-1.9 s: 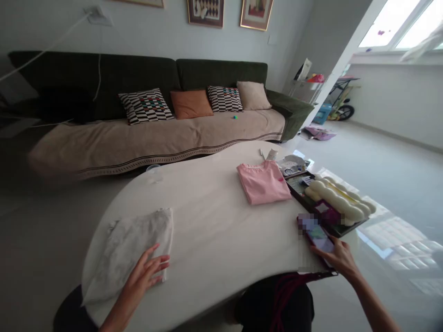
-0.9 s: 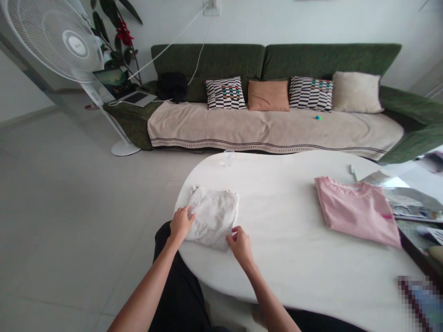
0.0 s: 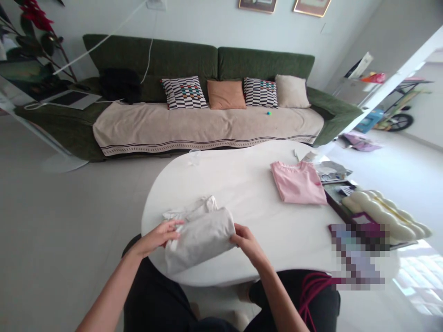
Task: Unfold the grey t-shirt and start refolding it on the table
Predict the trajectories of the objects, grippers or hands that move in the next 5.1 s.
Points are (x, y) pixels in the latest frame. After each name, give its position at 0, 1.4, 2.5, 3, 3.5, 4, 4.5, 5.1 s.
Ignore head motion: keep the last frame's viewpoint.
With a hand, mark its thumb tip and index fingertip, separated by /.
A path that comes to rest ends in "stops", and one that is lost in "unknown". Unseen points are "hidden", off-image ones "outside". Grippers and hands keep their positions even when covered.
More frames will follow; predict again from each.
light grey t-shirt: (201, 238) (217, 243) (278, 162) (239, 205) (251, 183) (232, 224) (233, 225) (240, 216)
left hand: (180, 232)/(183, 226) (209, 233)/(210, 224) (163, 120)/(153, 119) (190, 120)/(188, 125) (193, 206)/(200, 204) (223, 209)/(226, 202) (222, 194)/(219, 182) (220, 184)/(216, 175)
right hand: (229, 238)/(226, 239) (234, 227)/(232, 227) unknown

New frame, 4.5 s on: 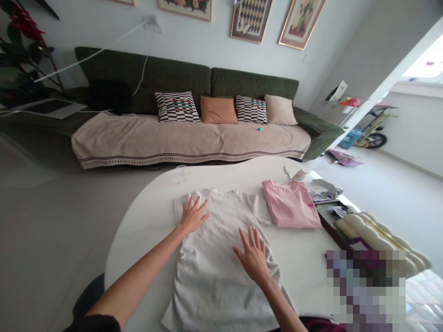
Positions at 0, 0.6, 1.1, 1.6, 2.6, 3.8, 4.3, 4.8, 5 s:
light grey t-shirt: (221, 258) (230, 245) (231, 248) (230, 248) (241, 247) (239, 249) (239, 252) (231, 255) (232, 258)
left hand: (210, 218)/(208, 204) (209, 205)/(205, 194) (185, 202)/(182, 200) (179, 195)/(178, 198) (227, 211)/(225, 197) (224, 212)/(223, 201) (247, 192)/(246, 189) (217, 191)/(216, 193) (219, 192)/(216, 193)
right hand: (235, 248)/(239, 230) (196, 280)/(200, 247) (190, 311)/(182, 300) (189, 309)/(182, 306) (231, 290)/(228, 270) (219, 294)/(216, 270) (275, 265)/(276, 269) (264, 305)/(249, 286) (265, 304)/(250, 284)

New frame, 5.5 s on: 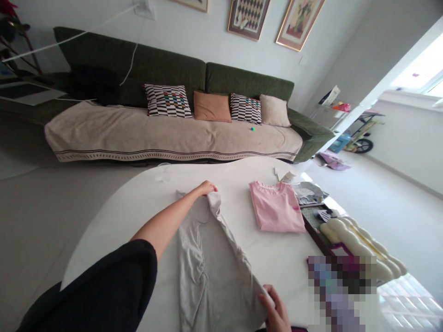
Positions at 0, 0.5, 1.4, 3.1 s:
left hand: (220, 191)/(218, 190) (236, 196)/(233, 195) (217, 194)/(215, 194) unknown
right hand: (257, 294)/(259, 301) (262, 288)/(263, 290) (249, 322)/(236, 309) unknown

